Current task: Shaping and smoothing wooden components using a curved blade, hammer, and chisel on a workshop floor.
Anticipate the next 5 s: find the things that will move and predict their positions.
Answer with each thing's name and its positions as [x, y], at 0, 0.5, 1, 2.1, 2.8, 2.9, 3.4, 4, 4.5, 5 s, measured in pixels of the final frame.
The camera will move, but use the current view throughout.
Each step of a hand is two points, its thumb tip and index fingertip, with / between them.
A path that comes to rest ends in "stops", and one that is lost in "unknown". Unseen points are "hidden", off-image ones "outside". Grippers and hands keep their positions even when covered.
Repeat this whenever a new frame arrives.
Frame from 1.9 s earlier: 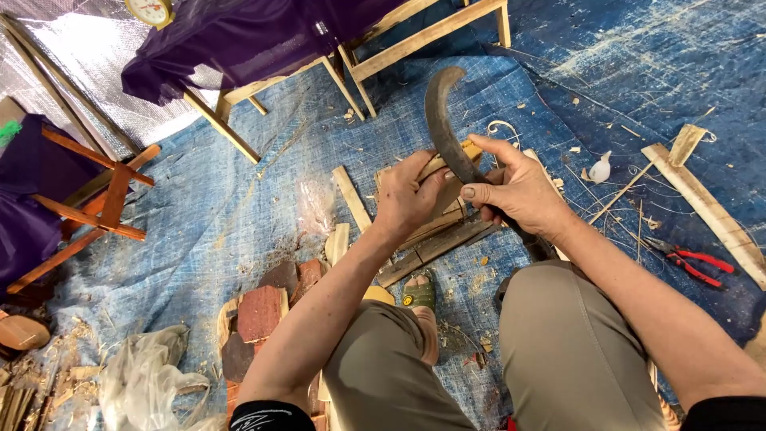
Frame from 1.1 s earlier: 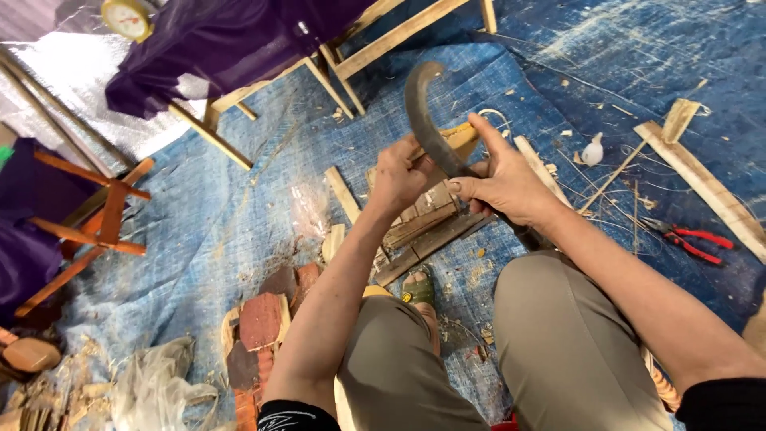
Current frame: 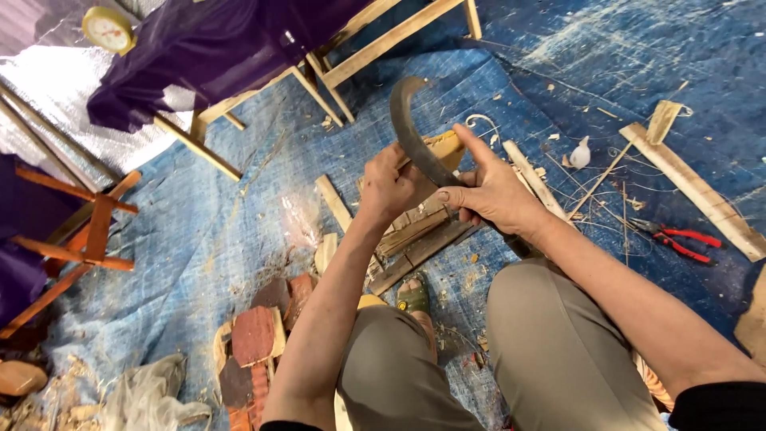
curved billhook blade: [432, 168] [446, 152] [438, 166] [445, 163] [440, 167] [440, 167] [455, 160] [439, 169] stops
pale yellow wooden disc with knot: [431, 160] [433, 169] [440, 155] [437, 196] [430, 190] [430, 191] [438, 192] [427, 172] stops
left hand: [413, 162]/[421, 148] [437, 174]/[432, 157] [424, 159]/[428, 144] [432, 182]/[418, 160] [430, 180]/[418, 163] [433, 180]/[421, 160] [447, 199]/[450, 189] [430, 179]/[425, 160] [431, 186]/[427, 179] [429, 186]/[423, 170]
right hand: [436, 198]/[460, 125] [452, 182]/[458, 142] [443, 193]/[463, 123] [443, 184]/[453, 134] [442, 190]/[455, 141] [441, 190]/[453, 143] [454, 180]/[462, 160] [442, 193]/[451, 140] [435, 193]/[442, 151] [440, 191]/[444, 145]

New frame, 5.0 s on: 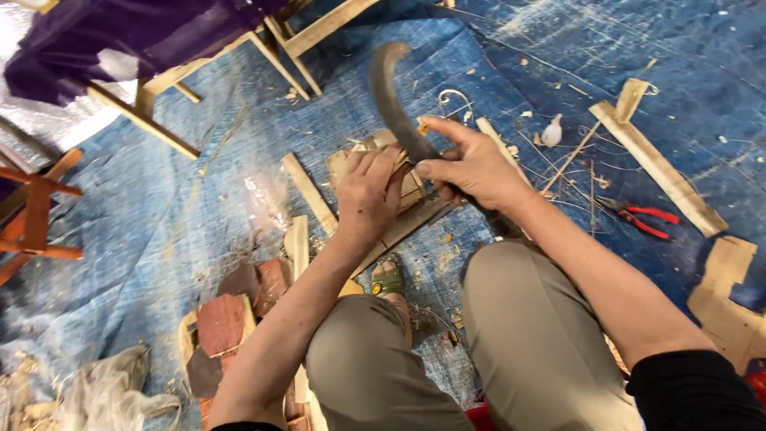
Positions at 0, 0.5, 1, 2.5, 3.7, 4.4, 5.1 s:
curved billhook blade: [414, 144] [438, 121] [424, 139] [415, 151] stops
pale yellow wooden disc with knot: [403, 156] [389, 156] [401, 173] [397, 179] [406, 147] [403, 151] [411, 173]
left hand: [408, 164]/[401, 148] [371, 151]/[365, 133] [392, 174]/[397, 153] [402, 162]/[392, 150] [401, 150]/[399, 143] [405, 151]/[400, 143] [417, 176]/[413, 164]
right hand: [420, 169]/[423, 120] [447, 144]/[441, 108] [426, 167]/[426, 129] [421, 175]/[423, 139] [419, 178]/[422, 120] [424, 175]/[425, 122] [424, 176]/[432, 144]

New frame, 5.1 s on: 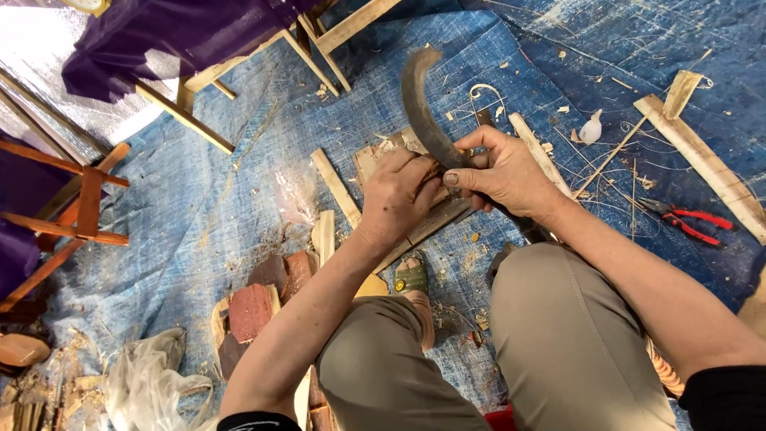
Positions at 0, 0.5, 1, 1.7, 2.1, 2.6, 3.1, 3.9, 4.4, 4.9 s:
curved billhook blade: [443, 150] [461, 141] [469, 138] [464, 149] [490, 128] [464, 150] [456, 153] [451, 162] [453, 157] [449, 156]
pale yellow wooden disc with knot: [436, 175] [426, 186] [424, 158] [447, 187] [437, 172] [441, 172] [447, 168] [446, 171] [447, 189] [449, 143]
left hand: [441, 177]/[438, 165] [416, 167]/[406, 158] [370, 150]/[365, 143] [443, 194]/[405, 120] [417, 172]/[392, 148] [439, 162]/[433, 154] [441, 150]/[443, 142] [437, 161]/[433, 163] [458, 183]/[454, 184] [441, 159]/[440, 152]
right hand: [449, 177]/[457, 145] [464, 167]/[472, 140] [474, 158]/[487, 101] [479, 168]/[467, 161] [495, 154]/[490, 137] [468, 180]/[473, 116] [462, 183]/[481, 111] [455, 188]/[464, 131] [457, 180]/[464, 156] [456, 184]/[474, 120]

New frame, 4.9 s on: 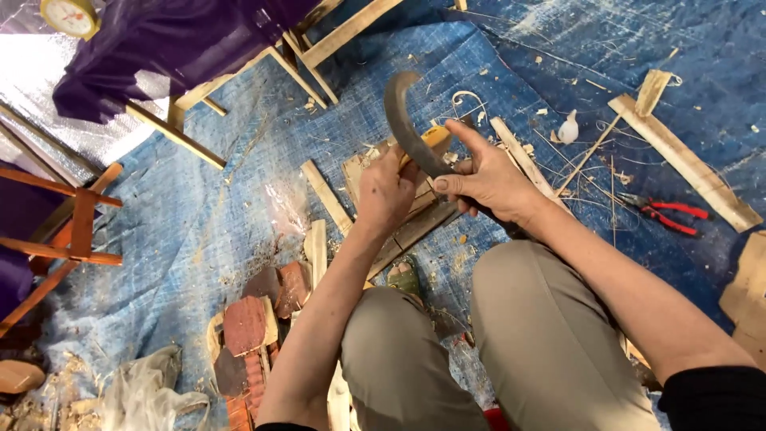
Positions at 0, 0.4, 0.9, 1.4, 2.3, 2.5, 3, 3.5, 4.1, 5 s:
curved billhook blade: [426, 158] [426, 157] [441, 152] [441, 154] [451, 154] [447, 158] [430, 168] stops
pale yellow wooden disc with knot: [425, 146] [420, 146] [427, 162] [424, 175] [416, 184] [419, 194] [414, 183] [411, 180] [412, 184] [411, 167]
left hand: [419, 162]/[417, 155] [418, 159]/[415, 153] [428, 168]/[430, 164] [423, 170]/[420, 162] [393, 171]/[388, 162] [413, 183]/[401, 164] [403, 173]/[404, 162] [409, 175]/[405, 163] [412, 183]/[406, 168] [413, 177]/[410, 164]
right hand: [433, 186]/[449, 122] [435, 184]/[442, 121] [450, 177]/[454, 131] [444, 179]/[449, 137] [463, 167]/[458, 140] [457, 174]/[454, 145] [435, 194]/[440, 137] [434, 191]/[437, 140] [436, 191]/[441, 152] [440, 189]/[444, 138]

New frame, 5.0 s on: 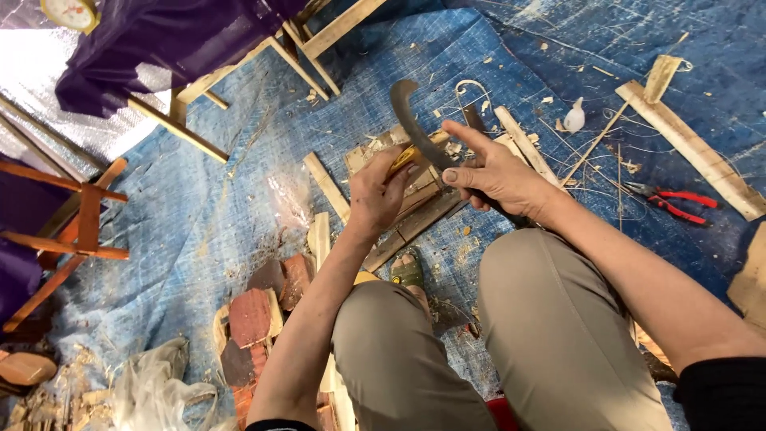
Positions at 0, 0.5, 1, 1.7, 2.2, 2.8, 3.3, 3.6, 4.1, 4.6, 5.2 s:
pale yellow wooden disc with knot: [412, 154] [419, 163] [423, 166] [427, 177] [423, 184] [413, 155] [415, 159] [416, 164] [431, 183] [417, 162] [420, 174]
left hand: [414, 164]/[410, 151] [419, 173]/[414, 160] [423, 179]/[417, 163] [430, 175]/[424, 157] [419, 173]/[409, 153] [417, 164]/[416, 147] [412, 172]/[413, 153] [417, 172]/[412, 153] [433, 182]/[434, 178] [420, 165]/[416, 152] [424, 176]/[417, 161]
right hand: [441, 176]/[445, 124] [444, 175]/[449, 137] [445, 178]/[452, 140] [445, 174]/[454, 146] [445, 175]/[445, 140] [441, 182]/[439, 123] [438, 182]/[435, 134] [433, 182]/[441, 135] [439, 176]/[447, 152] [435, 178]/[439, 130] [434, 178]/[449, 147]

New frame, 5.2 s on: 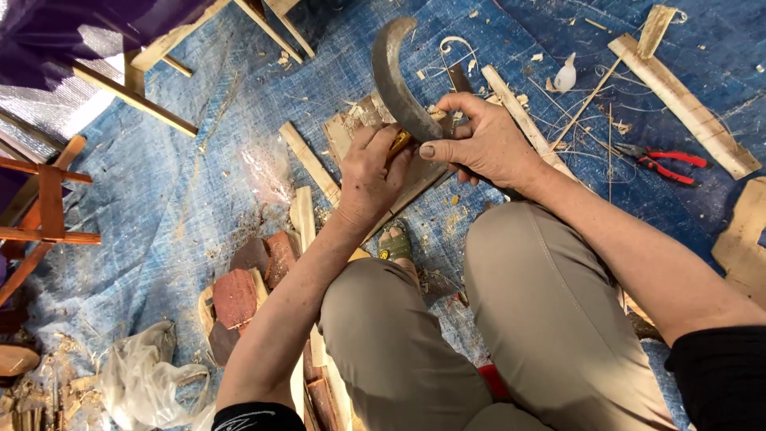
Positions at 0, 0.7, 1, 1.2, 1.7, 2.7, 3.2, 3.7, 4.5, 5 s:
curved billhook blade: [421, 125] [421, 125] [427, 121] [428, 121] [441, 123] [542, 143] [546, 122] [524, 133] [467, 146] [468, 143]
pale yellow wooden disc with knot: [408, 144] [402, 132] [421, 153] [401, 150] [401, 146] [441, 224] [441, 224] [425, 260] [436, 261] [424, 220]
left hand: [412, 146]/[404, 130] [403, 138]/[401, 122] [424, 160]/[425, 148] [400, 145]/[398, 136] [361, 132]/[358, 121] [389, 198]/[397, 184] [443, 217]/[432, 205] [422, 261]/[405, 255] [431, 267]/[410, 283] [418, 212]/[411, 221]
right hand: [424, 149]/[439, 112] [429, 149]/[426, 94] [425, 143]/[441, 128] [432, 143]/[442, 115] [440, 129]/[442, 118] [504, 123]/[503, 120] [516, 102]/[522, 112] [506, 115]/[512, 118] [474, 167]/[477, 170] [475, 163]/[478, 178]

